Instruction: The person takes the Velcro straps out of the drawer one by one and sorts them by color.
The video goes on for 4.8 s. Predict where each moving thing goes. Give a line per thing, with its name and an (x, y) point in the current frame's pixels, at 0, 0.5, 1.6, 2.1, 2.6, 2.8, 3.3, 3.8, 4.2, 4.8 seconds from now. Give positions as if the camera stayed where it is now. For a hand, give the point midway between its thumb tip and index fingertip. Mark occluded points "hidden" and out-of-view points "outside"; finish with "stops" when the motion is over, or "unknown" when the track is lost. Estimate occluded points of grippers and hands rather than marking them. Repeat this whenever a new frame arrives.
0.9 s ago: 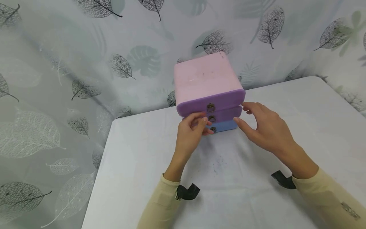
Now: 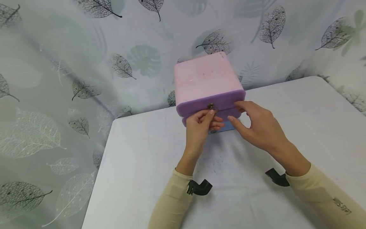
purple plastic drawer with ring pull: (211, 103) (211, 103) (213, 113) (214, 121) (216, 126) (216, 127) (217, 129) stops
left hand: (218, 111) (216, 113) (219, 124) (221, 131) (223, 138) (224, 139) (225, 143) stops
right hand: (235, 113) (236, 111) (238, 107) (231, 102) (227, 104) (226, 108) (232, 118) (232, 124) (229, 123) (227, 122)

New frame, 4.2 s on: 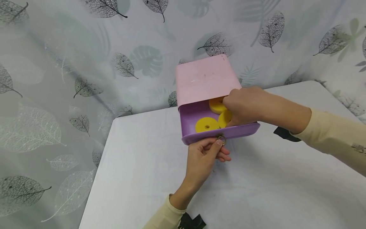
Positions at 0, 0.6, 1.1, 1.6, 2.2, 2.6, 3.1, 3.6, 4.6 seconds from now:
yellow Velcro strap roll: (226, 119) (225, 117) (225, 114) (227, 111) (228, 107) (234, 102) (247, 98) (264, 96) (273, 113)
right hand: (230, 122) (228, 120) (228, 118) (231, 115) (232, 112) (232, 104) (243, 100) (261, 99) (270, 114)

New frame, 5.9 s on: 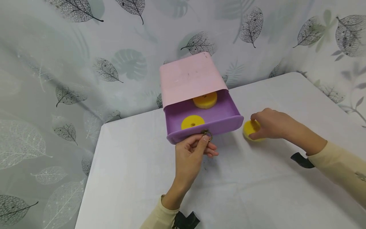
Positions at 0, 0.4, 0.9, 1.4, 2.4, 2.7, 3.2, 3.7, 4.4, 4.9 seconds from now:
yellow Velcro strap roll: (253, 130) (249, 133) (246, 134) stops
right hand: (252, 132) (248, 133) (248, 136) (247, 131) (245, 97) (236, 96) (217, 102) (207, 111) (199, 118) (193, 122)

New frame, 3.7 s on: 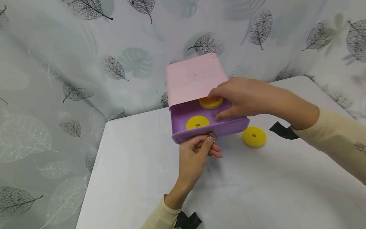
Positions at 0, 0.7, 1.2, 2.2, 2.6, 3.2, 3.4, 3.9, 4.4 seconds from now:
yellow Velcro strap roll: (198, 124) (198, 124) (198, 124) (197, 123) (197, 117) (199, 115) (198, 114) (200, 110) (209, 104)
right hand: (215, 112) (206, 118) (200, 122) (201, 124) (200, 121) (201, 115) (202, 115) (205, 113) (214, 106)

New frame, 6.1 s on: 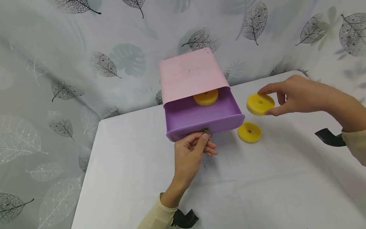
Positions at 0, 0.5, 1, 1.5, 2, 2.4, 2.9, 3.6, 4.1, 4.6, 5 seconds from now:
yellow Velcro strap roll: (260, 104) (263, 111) (270, 120) (272, 124) (272, 128) (270, 131) stops
yellow Velcro strap roll: (206, 97) (206, 97) (206, 97) (206, 97) (206, 97) (206, 97) (206, 97) (206, 97) (201, 101) (204, 107) (204, 106)
right hand: (265, 107) (267, 114) (273, 122) (274, 126) (274, 130) (272, 128) (254, 99) (219, 105) (219, 105) (214, 112) (214, 114)

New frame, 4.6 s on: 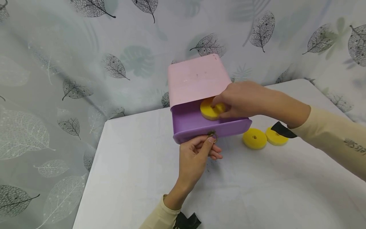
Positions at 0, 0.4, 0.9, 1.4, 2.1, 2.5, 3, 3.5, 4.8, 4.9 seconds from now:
yellow Velcro strap roll: (212, 109) (212, 108) (212, 114) (213, 116) (216, 113) (221, 109) (231, 101) (244, 96) (271, 96) (272, 98)
right hand: (220, 115) (220, 118) (214, 119) (215, 120) (219, 115) (224, 112) (235, 104) (249, 100) (275, 100) (276, 101)

